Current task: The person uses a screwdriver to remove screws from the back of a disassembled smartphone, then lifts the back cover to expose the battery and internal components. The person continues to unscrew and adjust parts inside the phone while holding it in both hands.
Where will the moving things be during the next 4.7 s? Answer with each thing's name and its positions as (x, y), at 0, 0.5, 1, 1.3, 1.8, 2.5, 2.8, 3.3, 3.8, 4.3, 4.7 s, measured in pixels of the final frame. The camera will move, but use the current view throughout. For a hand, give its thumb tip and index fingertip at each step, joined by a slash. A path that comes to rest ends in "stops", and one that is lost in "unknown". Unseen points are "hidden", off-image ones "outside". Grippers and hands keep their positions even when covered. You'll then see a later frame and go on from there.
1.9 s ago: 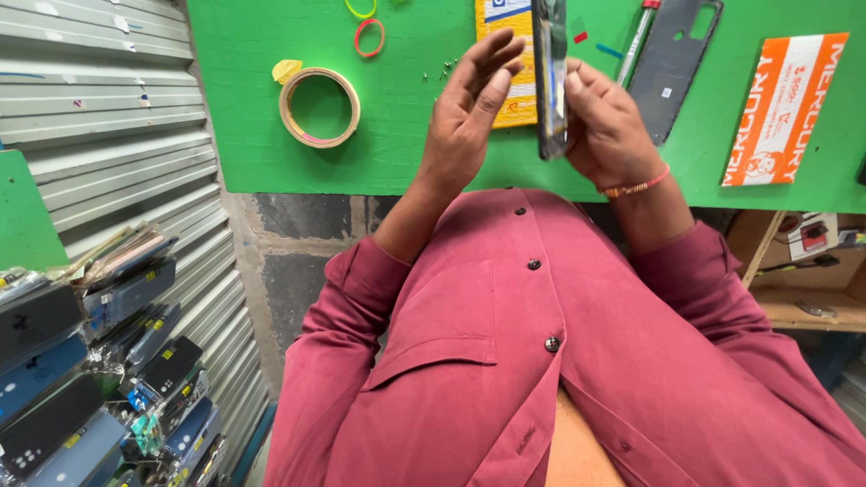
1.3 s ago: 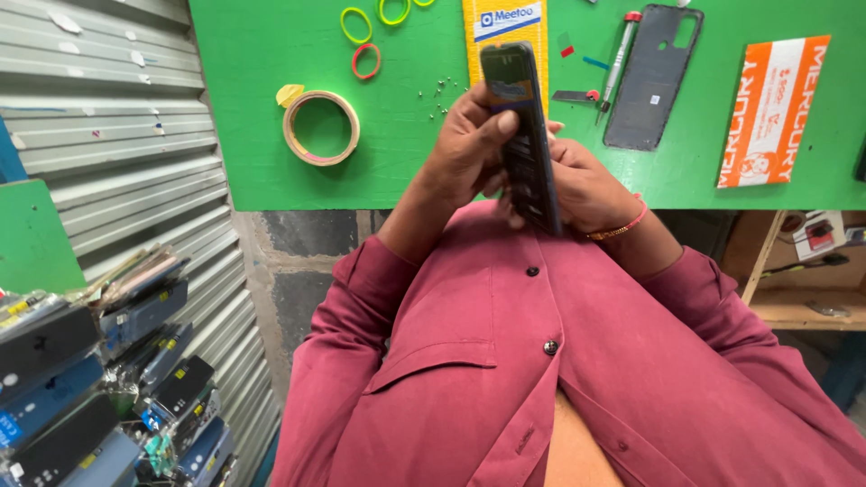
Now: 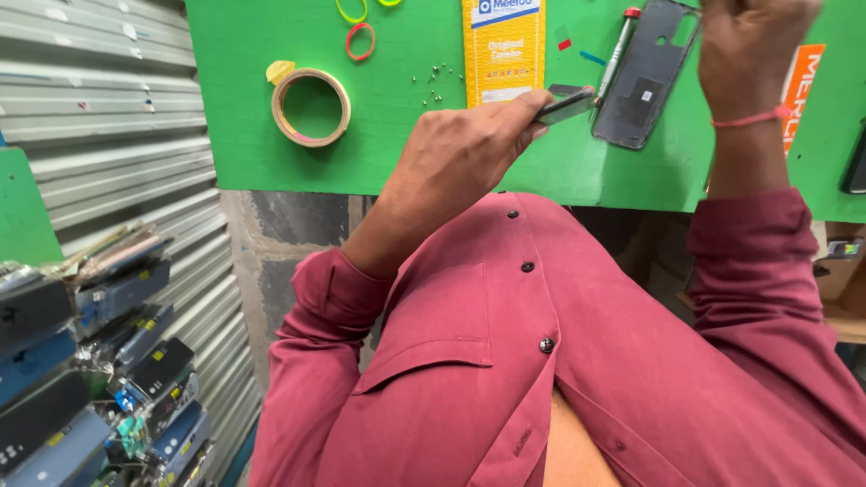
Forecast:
smartphone body with Meetoo screen: (558, 108) (552, 143) (549, 146) (546, 147) (543, 150) (529, 107) (532, 97) (530, 108) (536, 99) (527, 102) (527, 108)
small white pin cap: hidden (570, 107) (561, 117) (547, 129) (606, 41) (576, 36) stops
left hand: (539, 129)/(539, 96) (544, 156)/(517, 145) (544, 156)/(515, 145) (543, 152)/(514, 142) (534, 161)/(512, 147) (519, 89)/(523, 65) (507, 72)/(505, 47) (475, 71)/(473, 67) (480, 68)/(475, 69) (478, 68)/(479, 64) (472, 74)/(480, 62)
right hand: outside/(708, 3) (567, 104)/(570, 90) (564, 117)/(564, 104) (551, 128)/(553, 112) (615, 42)/(610, 39) (593, 79)/(565, 60) (547, 105)/(541, 78) (546, 111)/(542, 84) (553, 97)/(544, 77) (542, 98)/(534, 77) (545, 102)/(536, 83)

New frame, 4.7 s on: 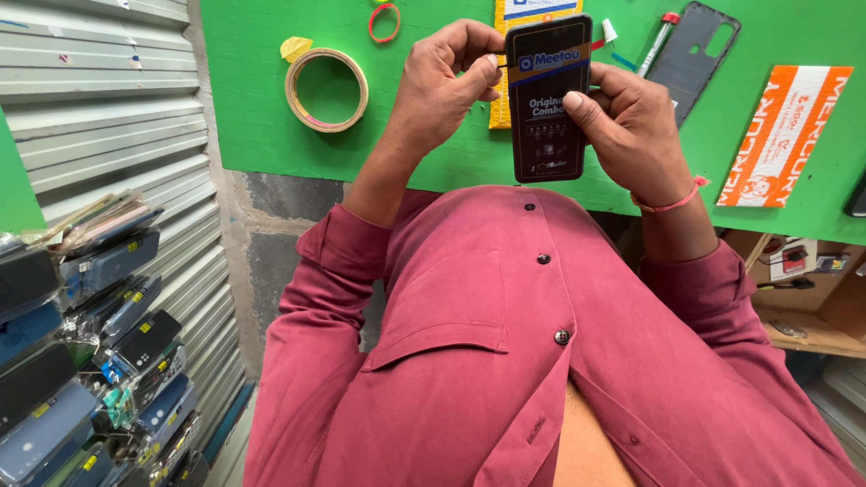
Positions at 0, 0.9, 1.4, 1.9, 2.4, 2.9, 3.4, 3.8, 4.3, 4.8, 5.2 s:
smartphone body with Meetoo screen: (548, 100) (556, 94) (562, 86) (564, 83) (533, 87) (525, 97) (525, 100) (529, 101) (529, 104) (537, 112) (547, 103)
left hand: (494, 59)/(503, 47) (492, 44)/(509, 36) outside/(430, 10) outside (533, 65)/(535, 31) (514, 56)/(518, 33) (512, 57)/(517, 41) (520, 61)/(521, 47) (524, 65)/(524, 44) (539, 78)/(536, 45) (553, 87)/(544, 45)
right hand: (568, 95)/(560, 75) (578, 86)/(564, 67) (583, 80)/(572, 62) (586, 80)/(575, 56) (579, 85)/(571, 45) (572, 171)/(560, 114) (569, 173)/(557, 115) (571, 174)/(561, 120) (569, 175)/(562, 126) (579, 163)/(575, 133) (588, 124)/(593, 86)

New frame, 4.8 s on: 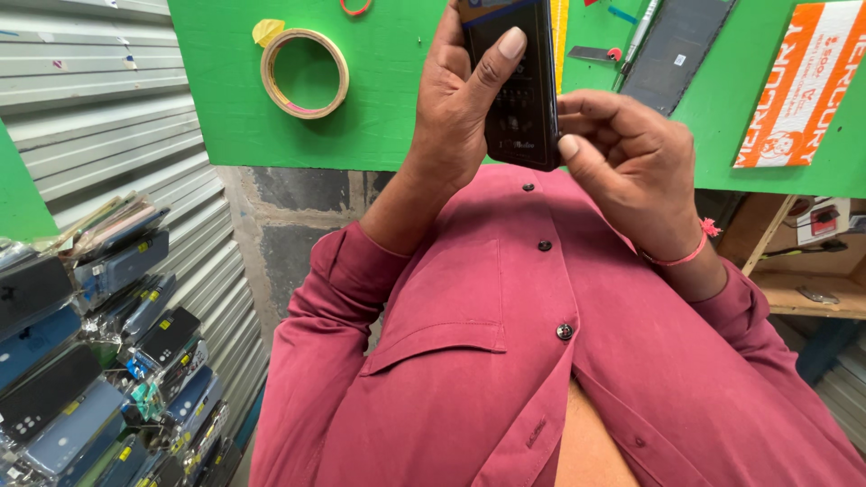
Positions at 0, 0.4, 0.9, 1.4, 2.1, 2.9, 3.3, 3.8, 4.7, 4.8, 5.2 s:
smartphone body with Meetoo screen: (516, 81) (525, 71) (537, 73) (536, 69) (537, 40) (521, 52) (506, 67) (473, 51) (470, 46) (469, 47) (461, 44)
black phone midframe: hidden hidden hidden hidden hidden hidden (511, 67) (486, 51) (481, 46) (477, 47) (469, 37)
blue and white phone battery: hidden hidden hidden hidden hidden hidden hidden (491, 85) (474, 64) (474, 65) (477, 70)
left hand: (512, 43)/(509, 4) (529, 52)/(518, 4) (540, 72)/(532, 15) (540, 73)/(531, 8) (560, 63)/outside (540, 83)/outside (506, 46)/outside (458, 5)/outside outside outside outside
right hand: (567, 135)/(560, 101) (572, 90)/(575, 46) (581, 73)/outside (585, 55)/outside outside (576, 0)/outside (543, 8)/outside (521, 114)/(527, 52) (508, 126)/(507, 86) (506, 128)/(506, 91) (493, 135)/(493, 98)

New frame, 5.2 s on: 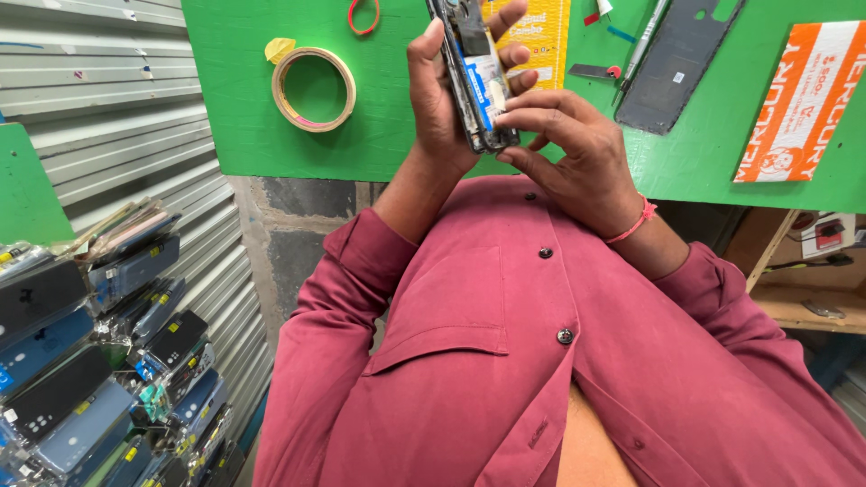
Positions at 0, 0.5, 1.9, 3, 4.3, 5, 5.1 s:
smartphone body with Meetoo screen: (471, 68) (486, 68) (459, 69) (514, 77) (528, 101) (524, 93) (511, 83)
blue and white phone battery: (486, 92) (498, 93) (518, 105) (561, 93) (547, 35) stops
left hand: (429, 20)/(513, 5) (436, 22)/outside (406, 29)/outside (533, 128)/(510, 6) (524, 145)/(555, 12) (524, 145)/outside (526, 108)/outside
right hand: (500, 154)/(501, 119) (501, 163)/(505, 128) (559, 105)/(541, 94) (571, 81)/(567, 21) (583, 69)/(570, 37) (589, 71)/(575, 51) (589, 69)/(576, 50)

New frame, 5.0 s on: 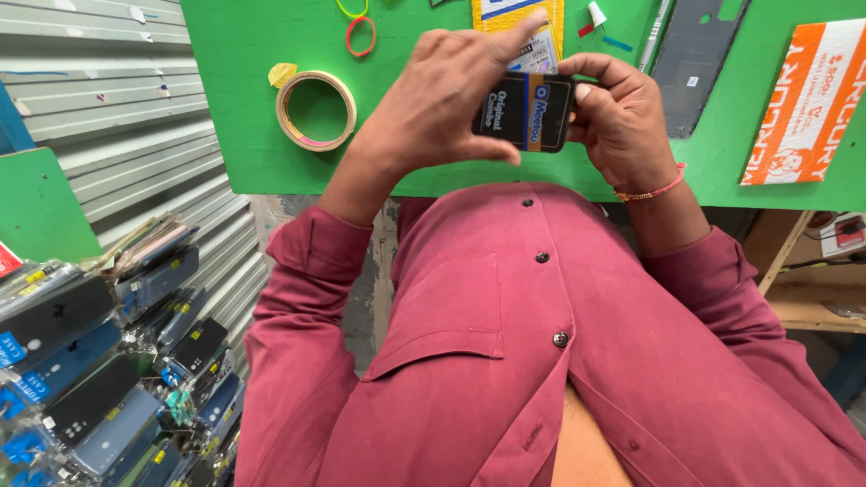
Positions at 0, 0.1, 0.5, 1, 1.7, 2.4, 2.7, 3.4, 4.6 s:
smartphone body with Meetoo screen: (514, 111) (502, 101) (475, 120) (479, 135) (474, 114) (488, 93) (484, 93) (487, 102) (495, 101)
left hand: (516, 161)/(521, 16) (516, 126)/outside (437, 56)/(430, 29) (457, 63)/(460, 56) (464, 50)/(449, 41) (494, 44)/(473, 31) (512, 68)/(467, 20) (505, 73)/(474, 40) (521, 87)/(485, 36)
right hand: (578, 87)/(563, 68) (577, 85)/(564, 66) (554, 125)/(544, 105) (549, 162)/(535, 150) (544, 164)/(521, 117) (534, 160)/(521, 101) (523, 163)/(512, 102) (524, 157)/(510, 114) (523, 131)/(523, 126)

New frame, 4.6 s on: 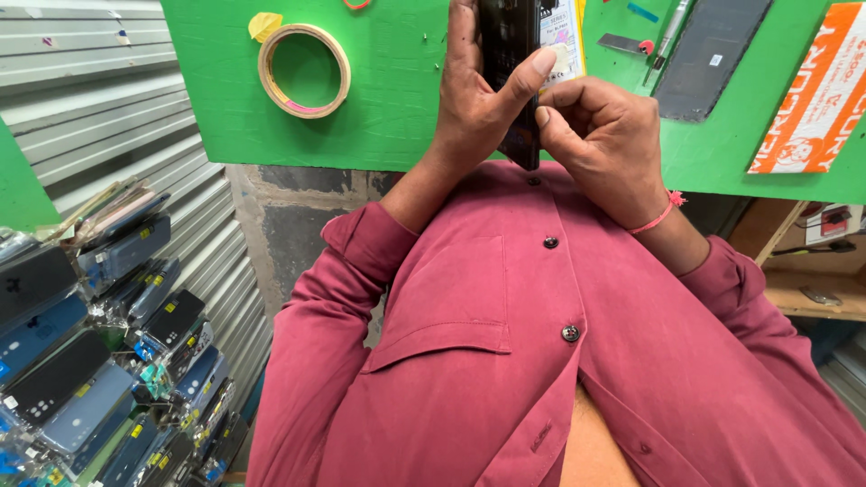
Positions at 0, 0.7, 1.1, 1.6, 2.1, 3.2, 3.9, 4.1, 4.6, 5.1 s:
smartphone body with Meetoo screen: (511, 70) (513, 79) (513, 77) (515, 76) (517, 74) (468, 62) (464, 72) (465, 73) (431, 69) (419, 75)
black phone midframe: hidden hidden hidden hidden (551, 57) (491, 52) (512, 49) (527, 47) outside outside
left hand: (543, 55)/outside (517, 37)/outside (520, 40)/(505, 0) (527, 44)/outside (530, 52)/outside (437, 2)/outside (406, 12)/outside (411, 14)/outside (383, 28)/outside (372, 37)/outside
right hand: (540, 106)/(541, 100) (541, 114)/(528, 53) (543, 115)/(534, 50) (547, 102)/(540, 51) (548, 90)/(542, 35) (488, 149)/(514, 64) (508, 144)/(531, 58) (517, 141)/(545, 57) (538, 20)/outside outside

